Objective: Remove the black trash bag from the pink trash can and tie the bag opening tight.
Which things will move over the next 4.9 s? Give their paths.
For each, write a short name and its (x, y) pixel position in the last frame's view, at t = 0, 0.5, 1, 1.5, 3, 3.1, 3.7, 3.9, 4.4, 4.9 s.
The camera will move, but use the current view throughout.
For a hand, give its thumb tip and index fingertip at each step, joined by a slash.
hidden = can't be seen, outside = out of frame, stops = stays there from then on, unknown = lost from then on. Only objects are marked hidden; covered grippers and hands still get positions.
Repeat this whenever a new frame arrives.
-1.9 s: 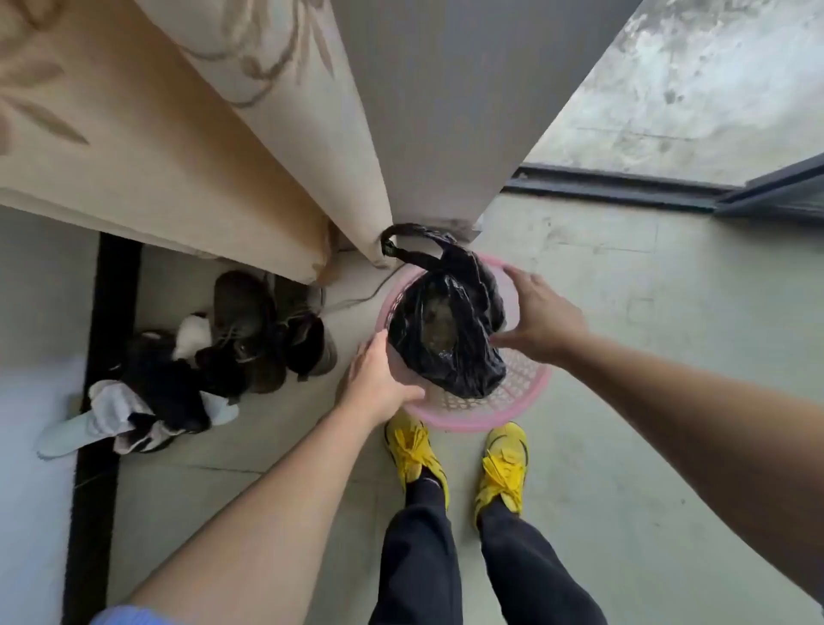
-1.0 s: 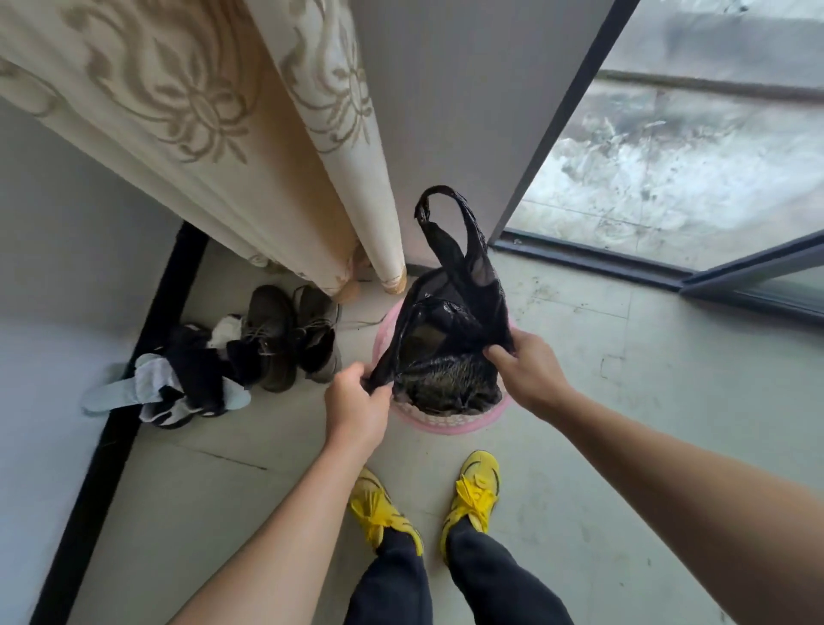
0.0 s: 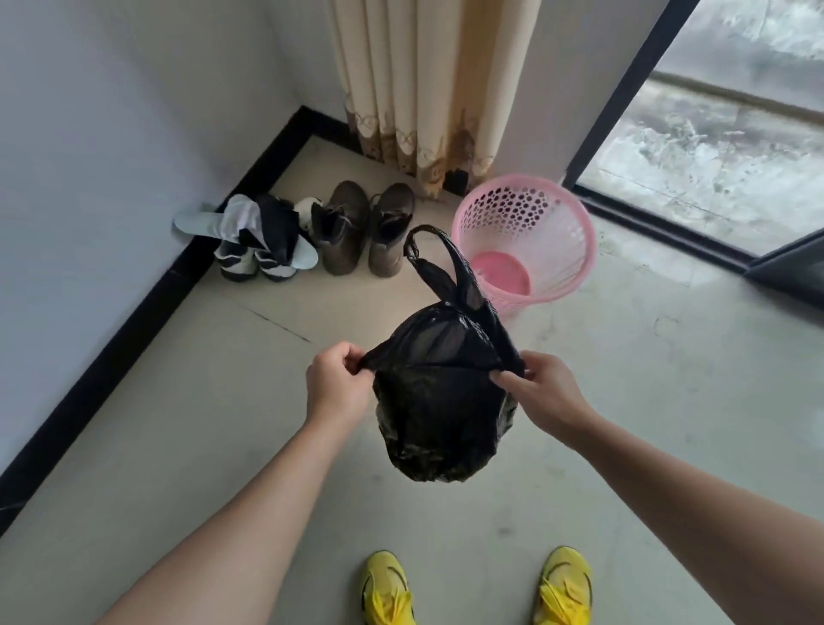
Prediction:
black plastic trash bag: (440, 390) (447, 394) (464, 401) (459, 410) (446, 405) (448, 407) (447, 396) (447, 403) (456, 411) (458, 420)
left hand: (368, 370)/(370, 369) (396, 348)/(357, 332) (431, 377)/(430, 377) (415, 365)/(421, 371) (413, 365)/(414, 371) (413, 366)/(417, 374) (396, 357)/(408, 349) (398, 358)/(417, 363) (433, 361)/(443, 376) (448, 376)/(440, 371)
right hand: (495, 376)/(498, 385) (479, 340)/(478, 343) (524, 334)/(513, 345) (512, 322)/(530, 298) (479, 352)/(478, 345) (478, 345)/(469, 343) (471, 358)/(469, 362) (485, 350)/(471, 353) (488, 358)/(478, 361) (466, 382)/(465, 384)

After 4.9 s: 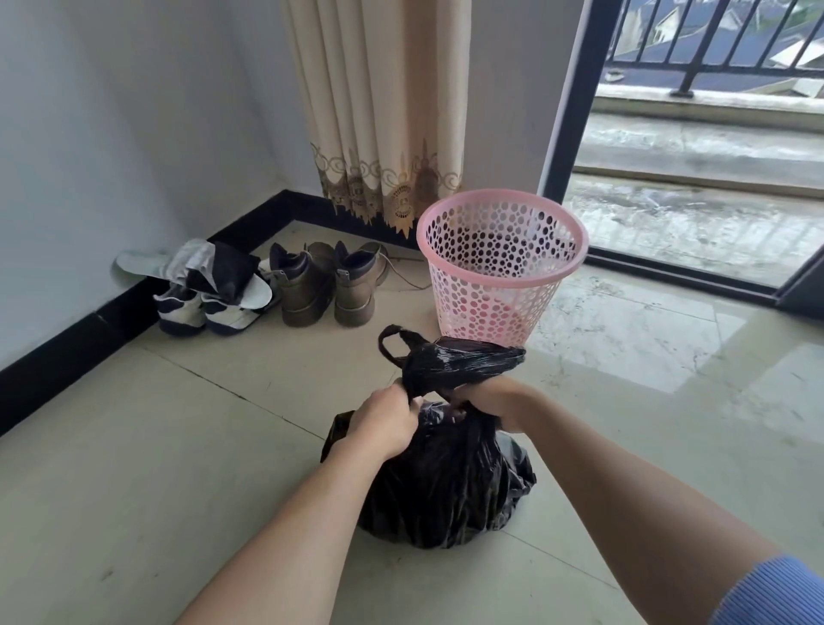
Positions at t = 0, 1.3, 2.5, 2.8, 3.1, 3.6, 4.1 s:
black plastic trash bag: (442, 473) (444, 473) (440, 464) (434, 458) (433, 452) (431, 468) (427, 440)
left hand: (418, 391)/(408, 392) (440, 411)/(436, 406) (377, 393)/(394, 393) (397, 359)/(400, 364) (349, 367)/(346, 353) (409, 433)/(387, 427) (392, 392)/(389, 408)
right hand: (447, 408)/(446, 409) (449, 353)/(443, 367) (449, 358)/(444, 370) (458, 348)/(445, 360) (501, 333)/(482, 335) (511, 339)/(506, 354) (490, 341)/(467, 365)

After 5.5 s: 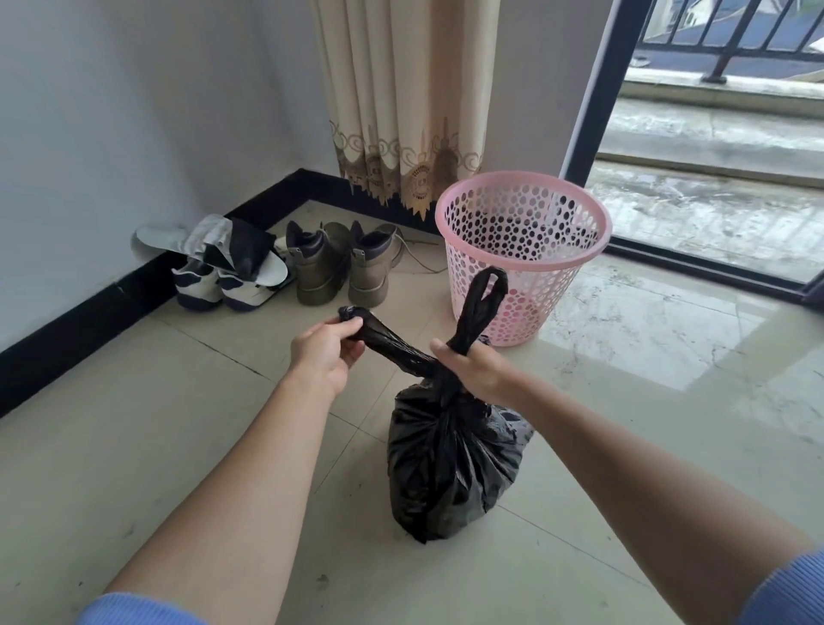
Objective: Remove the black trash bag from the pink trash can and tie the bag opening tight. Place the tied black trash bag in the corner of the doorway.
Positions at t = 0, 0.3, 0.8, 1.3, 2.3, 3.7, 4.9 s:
black plastic trash bag: (451, 454) (446, 448) (438, 439) (437, 445) (452, 470) (433, 444) hidden
left hand: (363, 323)/(352, 316) (430, 377)/(424, 365) (426, 368)/(426, 372) (451, 383)/(450, 378) (439, 394)/(447, 386) (329, 405)/(336, 403) unknown
right hand: (427, 343)/(441, 371) (458, 342)/(455, 361) (447, 364)/(444, 363) (478, 361)/(474, 353) (503, 365)/(483, 380) (417, 390)/(441, 367) unknown

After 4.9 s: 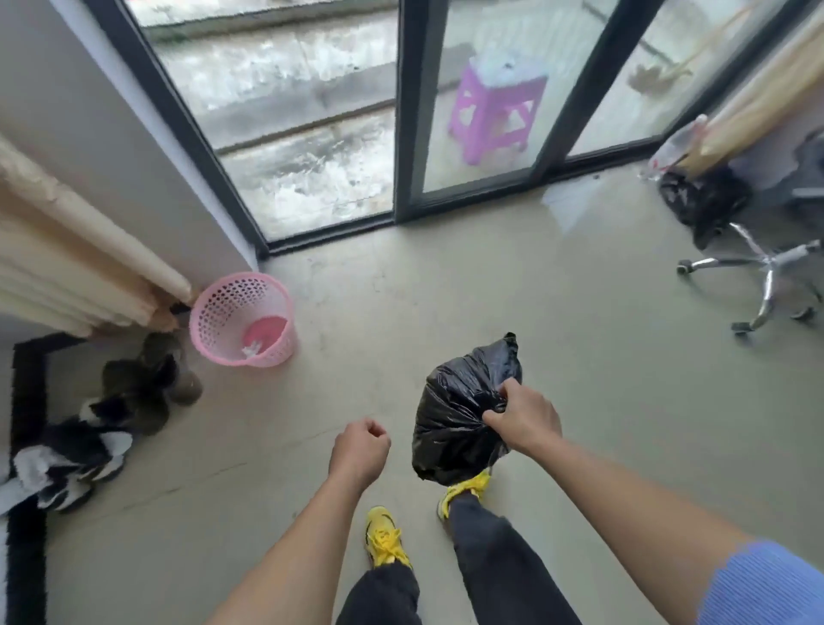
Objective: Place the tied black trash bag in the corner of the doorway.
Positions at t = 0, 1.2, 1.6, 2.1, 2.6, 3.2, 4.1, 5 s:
black plastic trash bag: (461, 412) outside outside hidden hidden hidden hidden hidden
left hand: (381, 440)/(389, 443) outside outside outside unknown
right hand: (489, 410)/(500, 389) outside outside unknown

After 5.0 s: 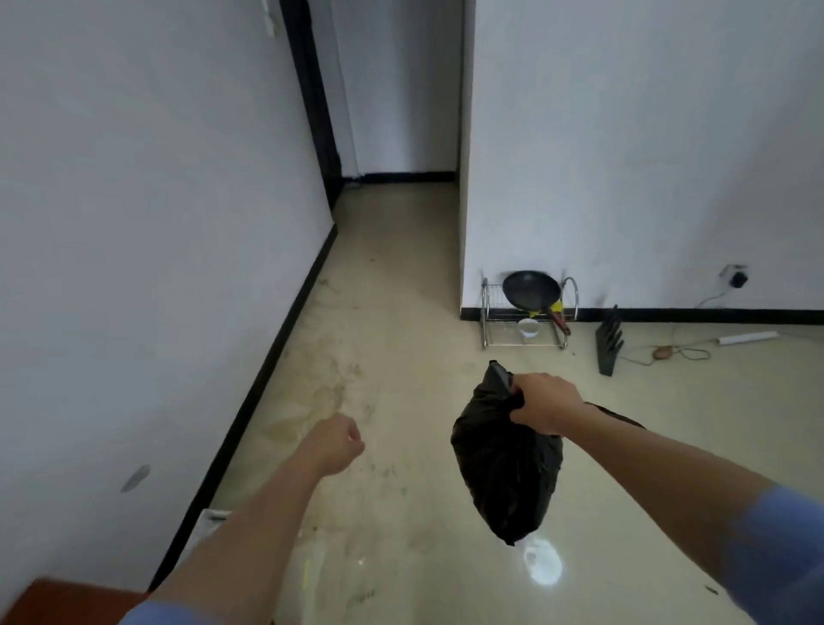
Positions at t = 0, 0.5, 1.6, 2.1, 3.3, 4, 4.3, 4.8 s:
black plastic trash bag: (507, 457) (468, 340) (402, 212) (383, 192) (357, 242) stops
left hand: (362, 443)/(357, 441) (369, 276)/(366, 279) (341, 160)/(340, 163) (338, 151)/(337, 155) (346, 214)/(347, 217) (349, 210)/(350, 212) (349, 180)/(350, 183) (349, 161)/(350, 166)
right hand: (510, 412)/(516, 395) (453, 265)/(456, 259) (385, 152)/(386, 150) (368, 141)/(368, 139) (350, 207)/(348, 206) (351, 201)/(348, 203) (351, 176)/(350, 180) (329, 157)/(326, 162)

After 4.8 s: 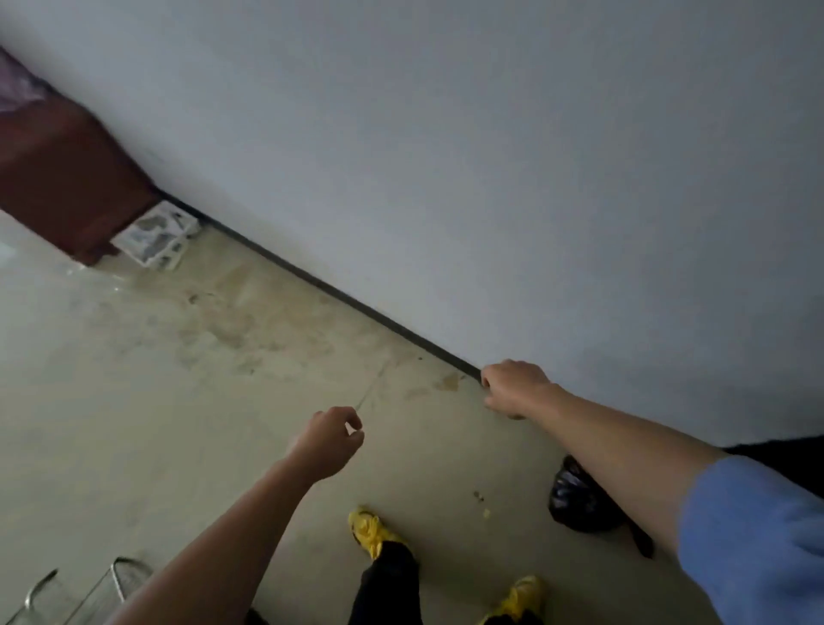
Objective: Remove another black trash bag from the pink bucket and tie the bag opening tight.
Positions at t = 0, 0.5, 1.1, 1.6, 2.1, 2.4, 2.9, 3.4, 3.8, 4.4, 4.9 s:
left hand: (359, 430)/(359, 429) (10, 356)/(17, 359) outside outside outside outside unknown
right hand: (491, 394)/(490, 386) (155, 269)/(163, 260) outside outside outside outside unknown

